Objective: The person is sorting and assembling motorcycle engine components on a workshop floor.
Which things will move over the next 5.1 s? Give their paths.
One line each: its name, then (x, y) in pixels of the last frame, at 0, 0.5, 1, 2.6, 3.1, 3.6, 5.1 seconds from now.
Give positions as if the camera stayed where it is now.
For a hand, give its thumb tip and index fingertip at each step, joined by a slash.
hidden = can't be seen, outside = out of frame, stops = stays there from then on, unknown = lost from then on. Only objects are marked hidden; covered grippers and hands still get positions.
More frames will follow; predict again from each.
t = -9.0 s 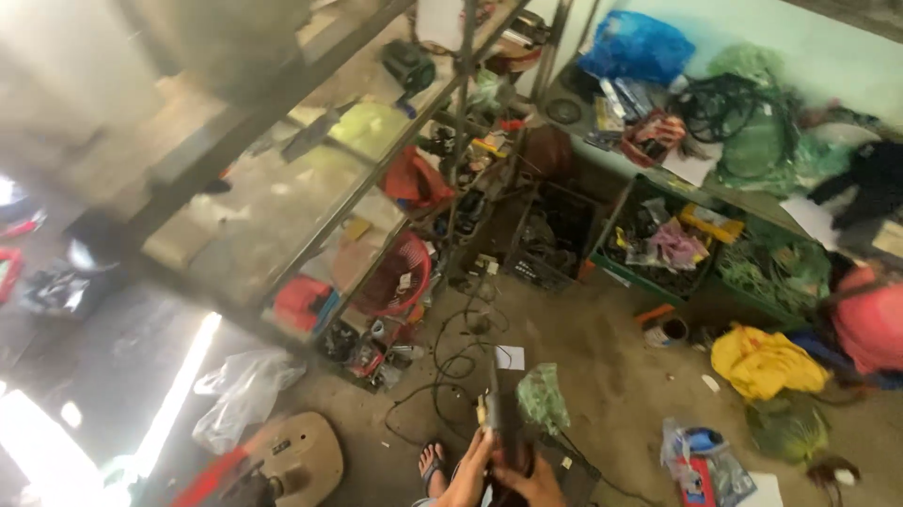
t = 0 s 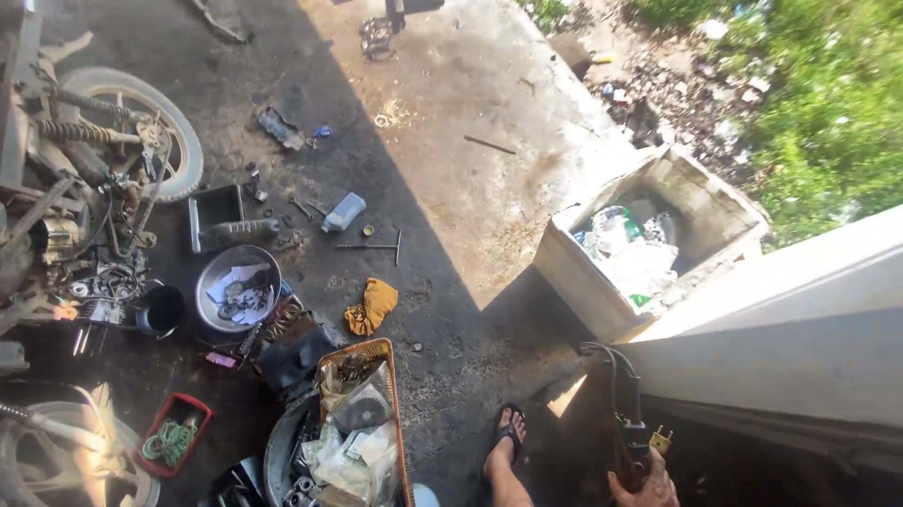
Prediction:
black electric power tool with cord: (632, 445) (611, 413) (577, 422) hidden hidden hidden hidden
orange plastic parts basket: (361, 422) (410, 395) (411, 327) hidden hidden (219, 150) (322, 262)
bunch of crumpled plastic bags: (353, 453) (403, 417) (407, 340) hidden hidden (176, 142) (292, 254)
clear flat plastic bag: (363, 404) (407, 364) (411, 311) hidden hidden hidden (320, 247)
right hand: (611, 477)/(647, 445) (589, 424)/(620, 398) (564, 439)/(597, 425) unknown

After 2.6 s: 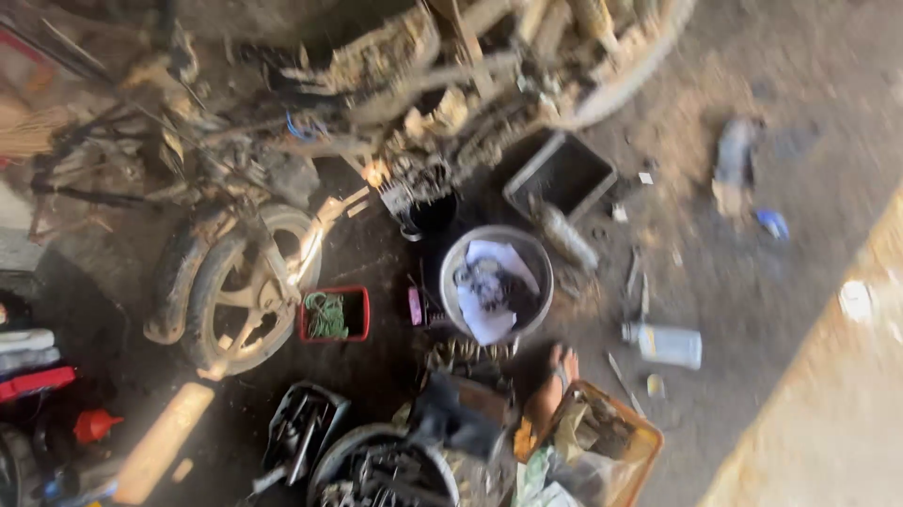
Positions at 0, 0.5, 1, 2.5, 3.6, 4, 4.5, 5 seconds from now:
orange plastic parts basket: hidden hidden (695, 309) (571, 344) (585, 327) stops
bunch of crumpled plastic bags: hidden hidden (675, 276) (563, 331) (591, 315) (604, 314) (612, 317) (614, 315)

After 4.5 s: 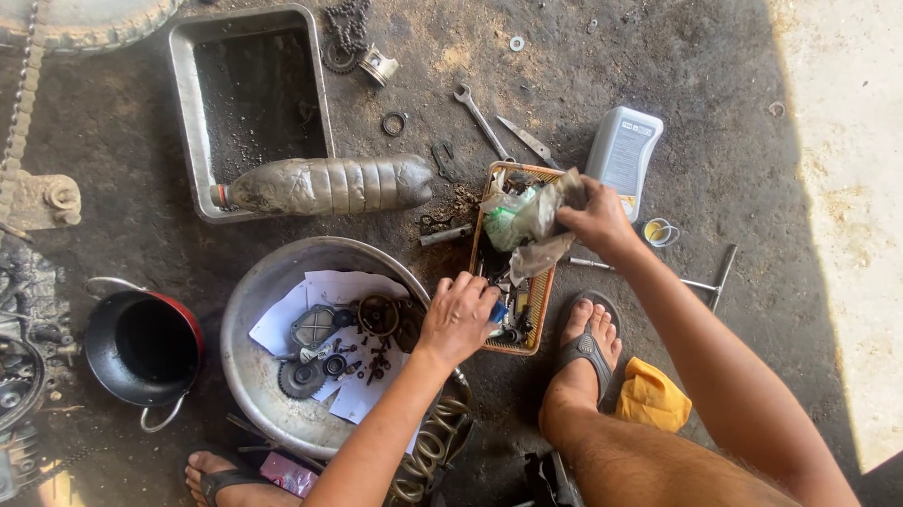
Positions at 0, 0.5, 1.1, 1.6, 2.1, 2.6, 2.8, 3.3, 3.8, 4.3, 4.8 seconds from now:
small green and clear plastic packet: hidden (496, 313) (503, 305) (508, 299) (509, 276) (502, 269) (493, 269) (479, 302) (489, 384) (496, 358) (514, 305)
left hand: (497, 320)/(493, 291) (488, 266)/(487, 254) (503, 335)/(498, 301) (489, 277)/(493, 274) (495, 259)/(493, 254) (483, 258)/(483, 255) (473, 268)/(473, 262) (464, 280)/(477, 286) (498, 343)/(506, 329) (492, 321)/(498, 293) (501, 308)/(505, 291)
right hand: (559, 213)/(560, 194) (566, 203)/(563, 176) (571, 192)/(567, 168) (571, 194)/(566, 168) (571, 194)/(567, 167) (572, 193)/(567, 167) (571, 193)/(569, 168) (571, 191)/(569, 167) (573, 187)/(572, 166) (574, 186)/(571, 166) (578, 199)/(575, 184)

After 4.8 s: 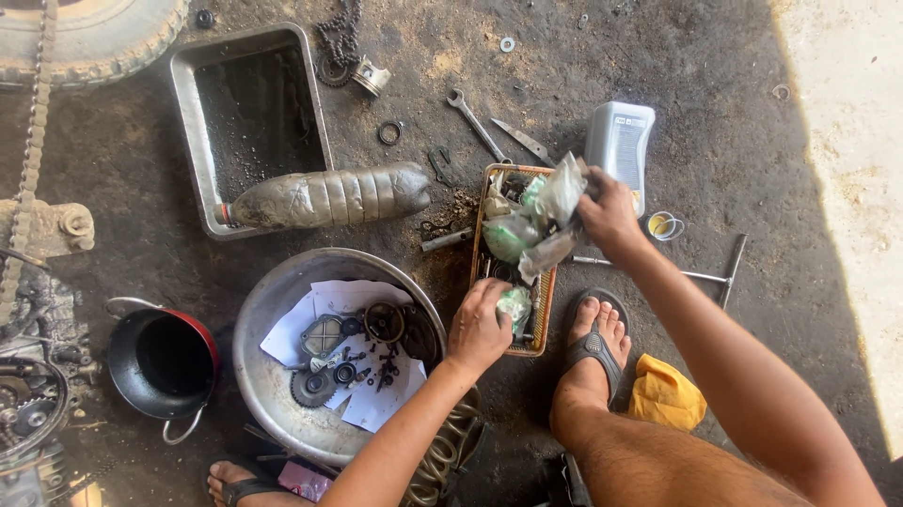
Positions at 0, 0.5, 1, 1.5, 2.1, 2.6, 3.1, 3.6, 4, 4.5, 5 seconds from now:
bunch of crumpled plastic bags: (539, 218) (557, 282) (562, 298) (564, 307) (544, 323) (523, 327) (523, 328) (517, 327) stops
clear flat plastic bag: hidden (518, 235) (518, 235) (520, 238) (505, 289) (510, 293) (510, 293) hidden hidden hidden hidden
left hand: (503, 310)/(505, 292) (495, 289)/(503, 289) (503, 290)/(496, 282) (514, 251)/(495, 220) (504, 308)/(520, 298) (498, 240)/(508, 239) (498, 258)/(505, 256) (510, 262)/(514, 256) (500, 267)/(496, 268) (519, 245)/(519, 221) (489, 196)/(484, 192)
right hand: (575, 196)/(571, 181) (585, 267)/(584, 256) (598, 290)/(594, 283) (594, 294)/(587, 285) (566, 325)/(559, 302) (549, 326)/(534, 303) (553, 327)/(538, 296) (547, 317)/(523, 271) stops

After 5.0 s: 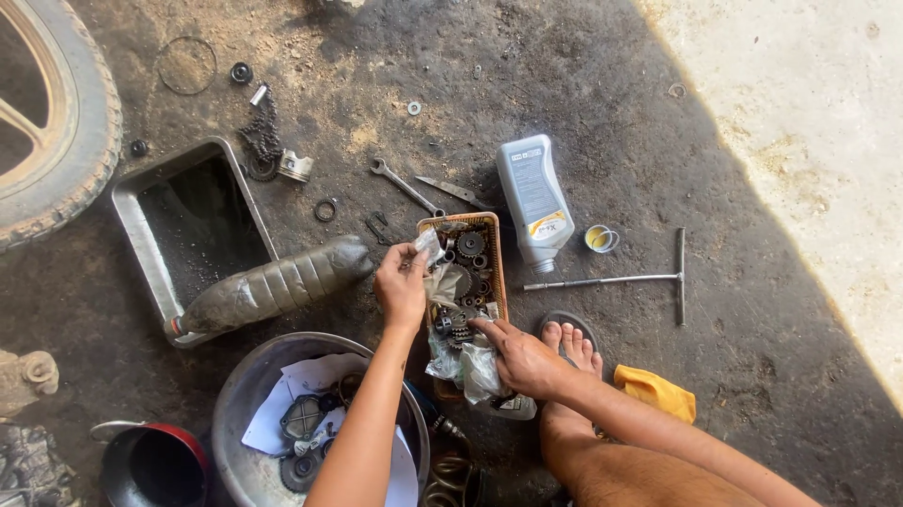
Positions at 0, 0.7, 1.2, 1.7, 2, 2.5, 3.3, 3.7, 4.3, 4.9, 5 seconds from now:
bunch of crumpled plastic bags: (474, 370) (476, 372) (476, 371) (477, 370) (475, 369) (479, 372) (480, 373) (481, 373) (484, 377) (494, 382) (496, 382)
small stained beige plastic bag: (436, 265) (442, 287) (449, 300) (440, 261) (445, 254) hidden hidden hidden (464, 250) stops
large dark metal gear: (456, 280) (456, 280) (447, 273) (435, 236) (456, 235) (456, 240) (466, 273) (474, 291) (465, 322) (468, 321) (474, 326)
left hand: (426, 251)/(420, 249) (439, 270)/(428, 279) (442, 281)/(437, 278) (430, 243)/(425, 236) (442, 239)/(440, 235) (459, 263)/(484, 241) (452, 290)/(446, 248) (455, 295)/(476, 277) (458, 274)/(458, 247) (450, 321)/(448, 310) (447, 326)/(445, 313)
right hand: (504, 356)/(476, 317) (504, 356)/(475, 318) (504, 356)/(478, 317) (505, 356)/(478, 316) (505, 359)/(477, 318) (508, 359)/(478, 317) (508, 360)/(481, 319) (508, 359)/(479, 319) (511, 364)/(486, 328) (515, 372)/(503, 355) (516, 371)/(504, 354)

